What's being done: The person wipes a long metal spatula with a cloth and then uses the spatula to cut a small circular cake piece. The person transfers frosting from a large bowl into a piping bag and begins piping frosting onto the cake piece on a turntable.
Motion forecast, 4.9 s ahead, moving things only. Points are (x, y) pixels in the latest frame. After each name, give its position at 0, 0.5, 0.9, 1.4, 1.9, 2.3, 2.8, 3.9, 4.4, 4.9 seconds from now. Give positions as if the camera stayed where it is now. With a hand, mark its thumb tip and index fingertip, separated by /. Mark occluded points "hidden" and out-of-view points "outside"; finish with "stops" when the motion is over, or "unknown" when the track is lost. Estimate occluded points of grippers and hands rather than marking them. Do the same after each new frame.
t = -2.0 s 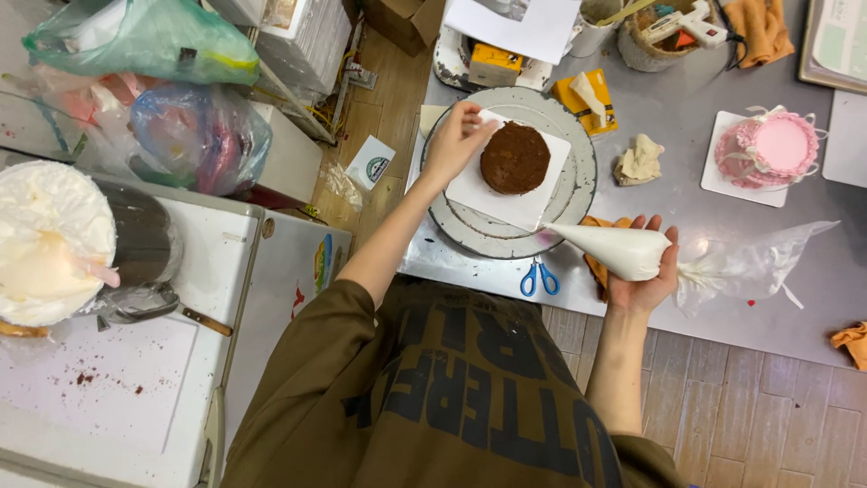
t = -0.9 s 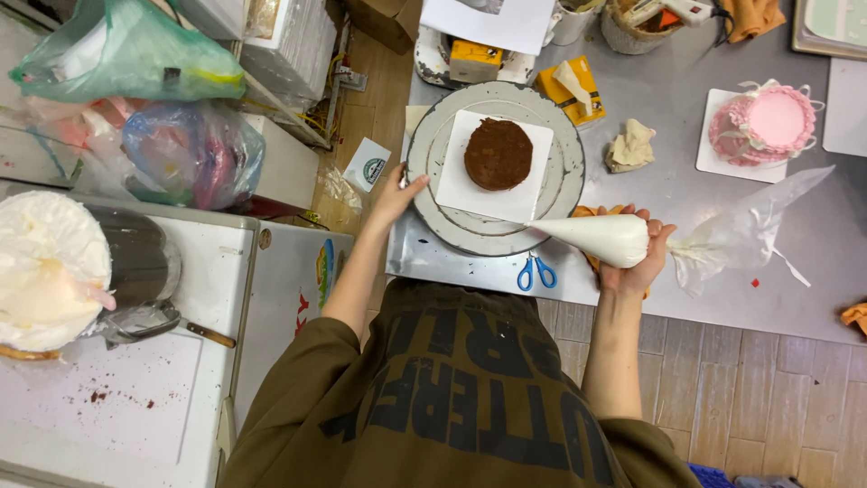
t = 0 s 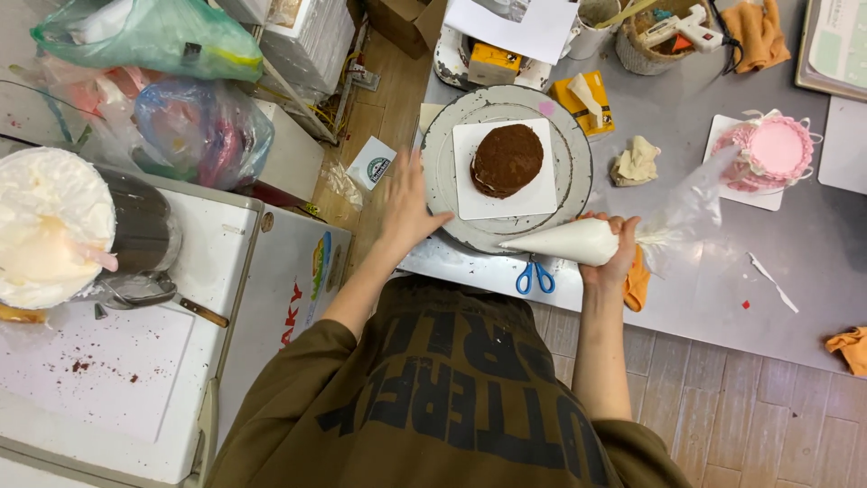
piping bag of white frosting: (585, 241) (578, 240) (577, 241) (584, 241) (593, 232) (572, 228) (596, 229) (615, 217) (617, 216) (619, 205)
left hand: (450, 218)/(413, 148) (474, 179)/(520, 158) (478, 184)/(515, 160) (478, 195)/(486, 139) (479, 199)/(456, 140) (484, 196)/(460, 136) (426, 195)/(391, 171) (346, 168)/(380, 164) (348, 173)/(384, 170) (411, 198)/(427, 207)
right hand: (641, 220)/(613, 233) (633, 216)/(605, 230) (629, 218)/(601, 234) (644, 229)/(614, 236) (652, 219)/(623, 226) (624, 198)/(596, 219) (658, 222)/(625, 227) (686, 205)/(651, 221) (689, 199)/(654, 217) (691, 187)/(656, 205)

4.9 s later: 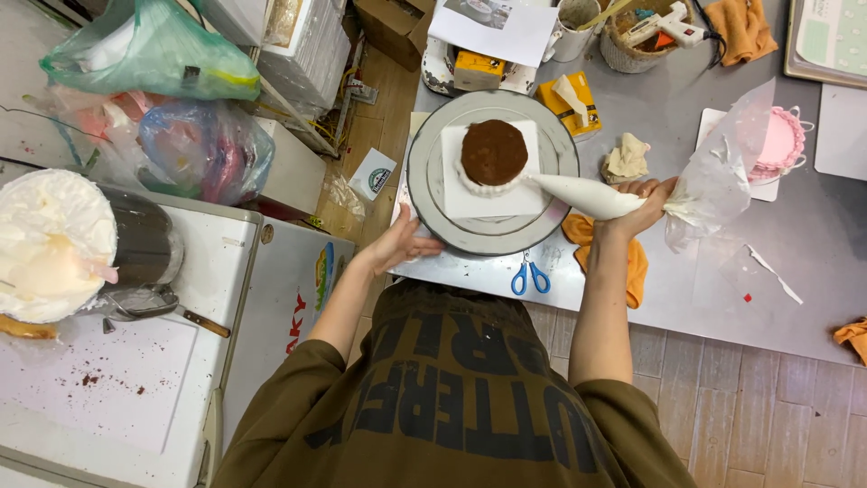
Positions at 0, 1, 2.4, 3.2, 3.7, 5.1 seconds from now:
piping bag of white frosting: (610, 202) (655, 211) (623, 202) (616, 182) (608, 189) (612, 174)
left hand: (402, 205)/(421, 213) (371, 173)/(422, 181) (328, 187)/(372, 171) (369, 201)/(416, 194) (380, 190)/(425, 188) (338, 174)/(378, 164)
right hand: (679, 181)/(646, 200) (707, 217)/(690, 183) (702, 188)/(656, 207) (699, 177)/(657, 184) (655, 179)/(635, 181) (686, 137)/(641, 167)

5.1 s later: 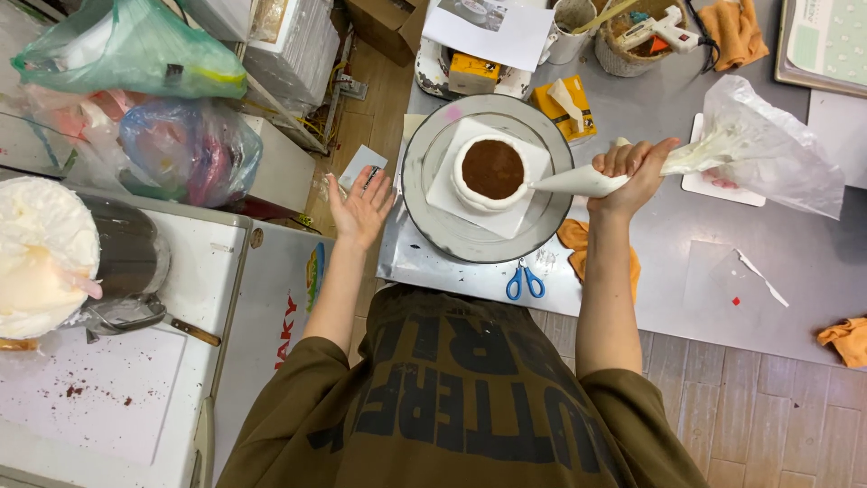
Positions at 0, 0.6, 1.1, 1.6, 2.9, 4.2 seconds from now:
piping bag of white frosting: (607, 179) (614, 107) (556, 110) (566, 120) (660, 198) (572, 224)
left hand: (328, 176)/(370, 165) (374, 188)/(420, 184) (359, 199)/(401, 193) (352, 205)/(395, 200) (395, 207)/(415, 213) (386, 204)/(403, 206)
right hand: (681, 143)/(636, 172) (642, 94)/(655, 50) (573, 85)/(548, 120) (574, 97)/(557, 130) (704, 186)/(672, 185) (612, 198)/(576, 217)

